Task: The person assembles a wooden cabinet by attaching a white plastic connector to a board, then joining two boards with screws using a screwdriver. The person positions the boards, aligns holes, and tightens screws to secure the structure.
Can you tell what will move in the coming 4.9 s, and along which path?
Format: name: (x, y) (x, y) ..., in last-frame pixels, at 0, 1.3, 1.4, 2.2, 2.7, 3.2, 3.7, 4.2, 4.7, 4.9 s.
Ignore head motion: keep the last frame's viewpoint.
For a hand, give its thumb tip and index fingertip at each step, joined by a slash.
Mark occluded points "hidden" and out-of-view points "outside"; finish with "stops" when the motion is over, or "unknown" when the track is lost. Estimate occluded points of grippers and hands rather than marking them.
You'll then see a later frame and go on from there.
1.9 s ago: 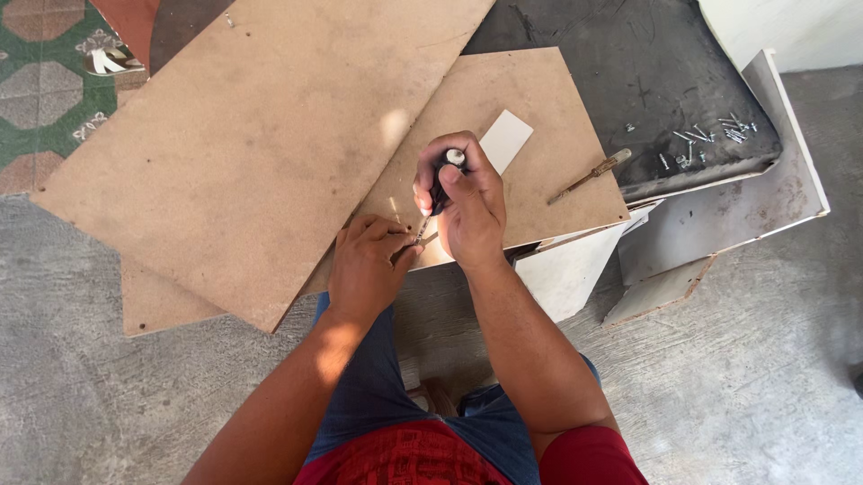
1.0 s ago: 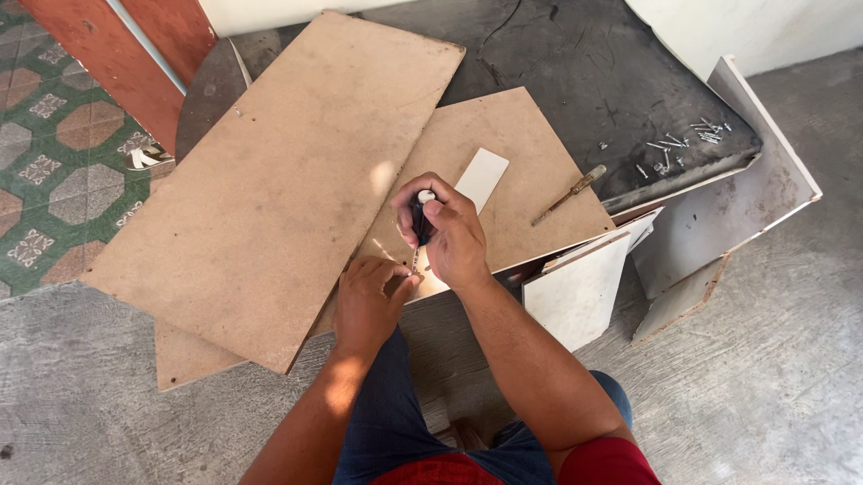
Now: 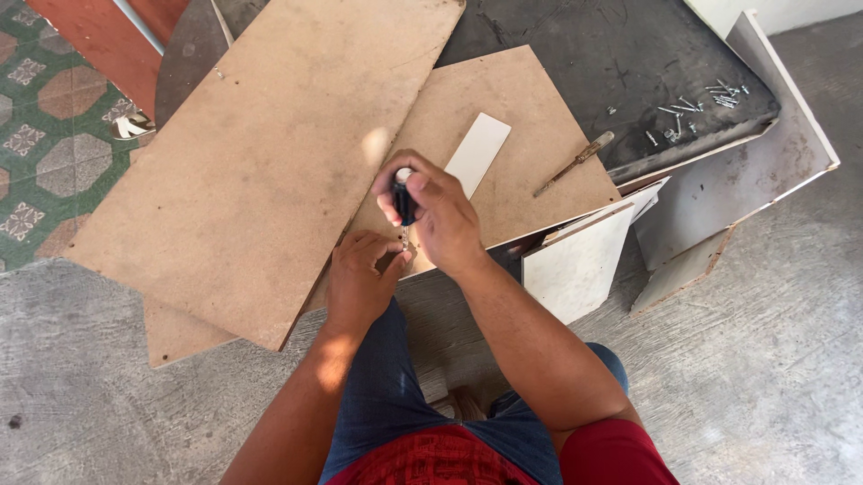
black and blue screwdriver: (405, 202) (401, 203) (399, 201) (406, 184) (406, 201) (406, 197) (404, 191) (395, 189) (392, 190) (413, 211)
left hand: (410, 255)/(402, 248) (405, 251)/(403, 229) (410, 247)/(399, 236) (420, 212)/(415, 199) (418, 222)/(409, 206) (426, 224)/(415, 207) (417, 222)/(410, 204) (412, 224)/(407, 213) (398, 223)/(381, 187) (401, 284)/(410, 285)
right hand: (420, 174)/(384, 193) (375, 208)/(402, 195) (368, 206)/(392, 183) (380, 201)/(407, 152) (382, 219)/(388, 160) (380, 207)/(402, 175) (412, 203)/(412, 169) (369, 208)/(366, 152) (384, 202)/(393, 170) (404, 192)/(421, 185)

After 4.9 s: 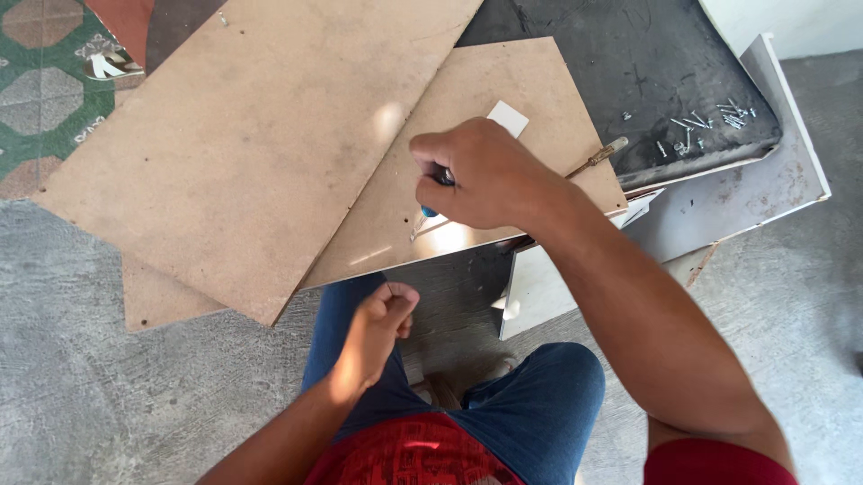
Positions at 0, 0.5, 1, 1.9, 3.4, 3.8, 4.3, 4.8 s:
black and blue screwdriver: (430, 205) (433, 191) (424, 219) (413, 213) (595, 156) (512, 207) (515, 206) (573, 231)
small white rectangular panel: (506, 121) (506, 121) (506, 121) (506, 121) (506, 121) (502, 169) (501, 164) (511, 169)
large brown fiberboard panel: (264, 119) (264, 119) (264, 119) (264, 119) (264, 119) (296, 138) (289, 135) (275, 140)
left hand: (403, 276)/(411, 277) (398, 265)/(420, 264) (397, 265)/(419, 261) (400, 262)/(408, 251) (342, 361)/(369, 320) (162, 253)/(104, 253) (164, 240)/(161, 246) (137, 236)/(133, 228)
right hand: (424, 185)/(442, 179) (403, 157)/(386, 158) (428, 153)/(402, 153) (383, 160)/(358, 164) (553, 138)/(546, 140) (488, 205)/(510, 196) (489, 204)/(510, 191) (468, 178)/(553, 150)

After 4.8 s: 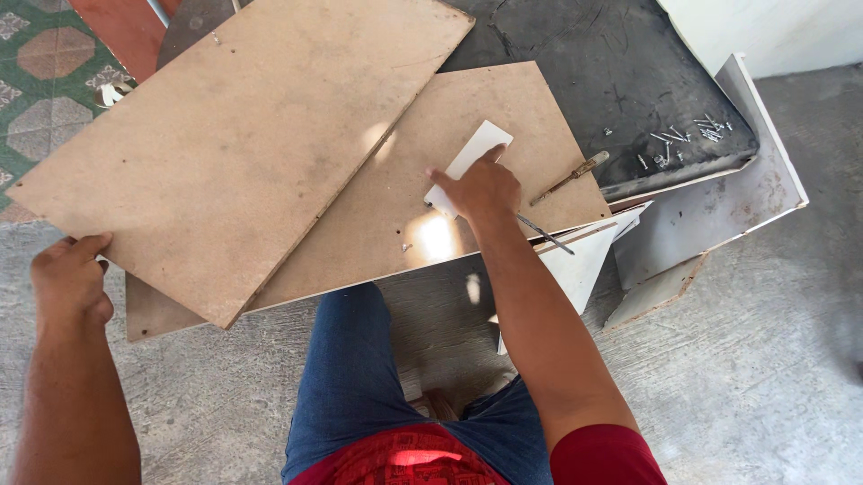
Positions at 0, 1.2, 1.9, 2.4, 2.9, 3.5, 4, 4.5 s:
black and blue screwdriver: (531, 225) (466, 239) (428, 233) (442, 245) (417, 227) (437, 266) (407, 270) (396, 251)
small white rectangular panel: (468, 164) (442, 160) (413, 205) (415, 178) (395, 194) (415, 191) (401, 189) (392, 164)
large brown fiberboard panel: (247, 141) (256, 124) (181, 79) outside stops
left hand: (106, 237)/(103, 230) (149, 233)/(81, 225) (151, 286)/(76, 281) (158, 373)/(89, 358) (169, 365)/(104, 339) (207, 331)/(179, 300) (212, 328)/(191, 292) (209, 330)/(186, 296)
right hand: (433, 177)/(511, 151) (440, 173)/(436, 166) (401, 221)/(409, 243) (409, 201)/(417, 229) (392, 211)/(402, 212) (416, 209)/(418, 232) (431, 195)/(415, 206) (416, 177)/(402, 198)

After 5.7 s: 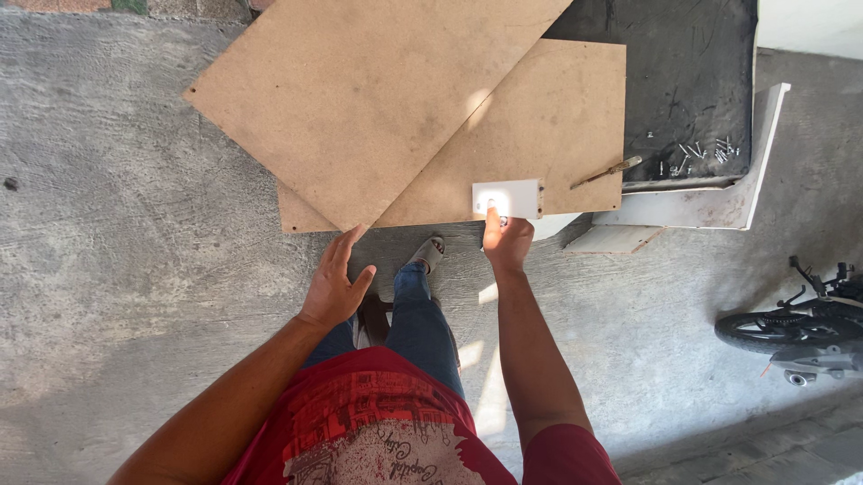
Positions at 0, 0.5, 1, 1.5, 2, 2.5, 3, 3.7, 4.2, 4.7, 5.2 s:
black and blue screwdriver: (504, 222) (500, 225) (483, 225) (424, 266) (297, 241) (282, 207) (285, 203) stops
small white rectangular panel: (506, 199) (504, 203) (488, 199) (438, 179) (388, 162) (372, 165) (372, 164) (375, 167) (373, 166) (373, 171) (367, 170)
left hand: (374, 269)/(358, 226) (384, 271)/(372, 228) (433, 243)/(426, 198) (438, 176)/(446, 135) (405, 175)/(403, 155) (385, 178)/(373, 172) (386, 177)/(371, 172) (389, 179)/(376, 175) stops
right hand: (493, 206)/(497, 207) (487, 207)/(491, 217) (469, 216)/(480, 214) (439, 266)/(431, 274) (285, 253)/(280, 241) (269, 207)/(257, 210) (274, 203)/(256, 204) (275, 202)/(257, 200) (277, 203)/(258, 199) (281, 194)/(270, 200) (283, 198)/(267, 204)

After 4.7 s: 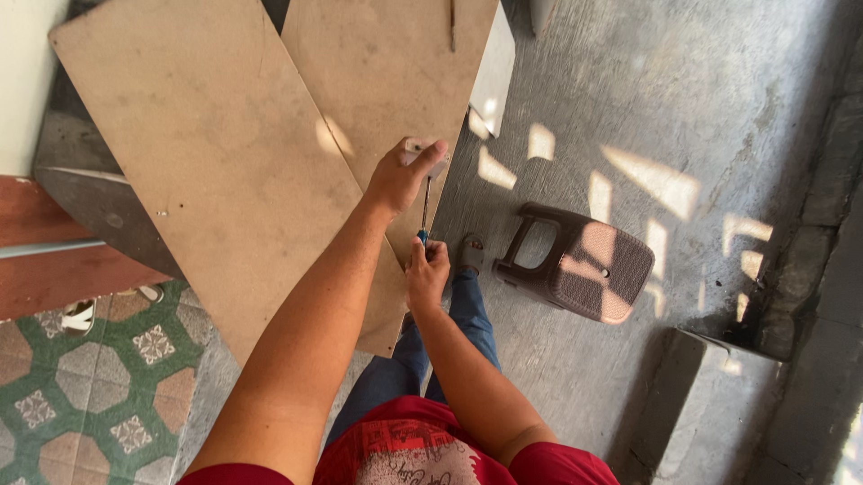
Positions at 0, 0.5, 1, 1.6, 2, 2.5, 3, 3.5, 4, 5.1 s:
black and blue screwdriver: (423, 232) (425, 232) (425, 236) (432, 235) (461, 232) (540, 157) outside outside outside outside
small white rectangular panel: (423, 156) (421, 162) (426, 155) (433, 132) (430, 126) (465, 82) outside outside outside outside
clear-handled tester screwdriver: (452, 23) (452, 23) (452, 23) (452, 23) (452, 23) (452, 23) (452, 23) outside outside outside
left hand: (442, 146)/(432, 148) (440, 148)/(432, 152) (443, 141)/(434, 147) (460, 129)/(425, 111) (460, 127)/(425, 109) (492, 98)/(442, 60) (502, 74)/(450, 58) (561, 16)/(493, 7) outside outside
right hand: (417, 238)/(419, 248) (421, 238)/(422, 251) (431, 232)/(415, 239) (433, 226)/(424, 240) (454, 239)/(451, 252) (522, 159)/(529, 177) outside outside outside outside

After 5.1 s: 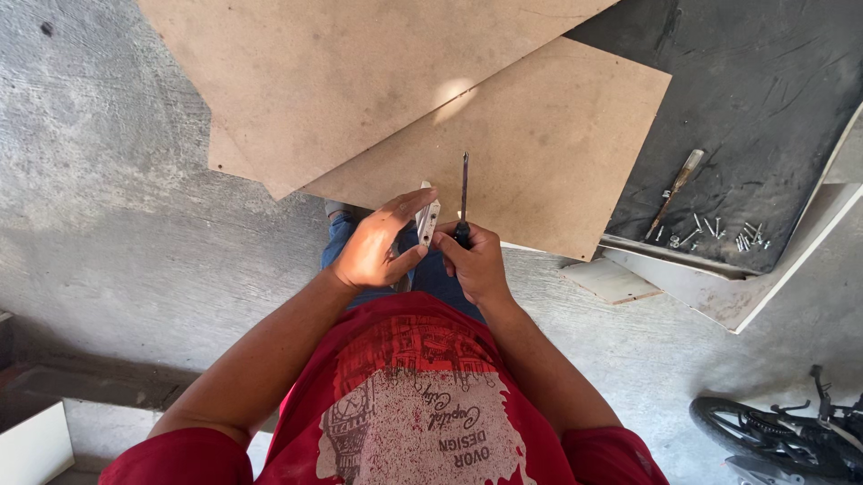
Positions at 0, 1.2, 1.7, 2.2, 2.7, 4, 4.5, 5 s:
black and blue screwdriver: (462, 216) (466, 222) (465, 223) (462, 225) (459, 227) (459, 232) (452, 238) (451, 237)
left hand: (421, 250)/(430, 193) (424, 252)/(427, 197) (424, 251)/(428, 196) (422, 251)/(429, 195) (421, 251)/(430, 195) (426, 247)/(432, 195) (424, 248)/(433, 232) (422, 249)/(435, 225)
right hand: (438, 234)/(433, 236) (440, 239)/(441, 231) (436, 243)/(438, 236) (436, 243)/(436, 233) (434, 242)/(433, 234) (440, 246)/(433, 230) (437, 255)/(430, 234) (438, 252)/(429, 234)

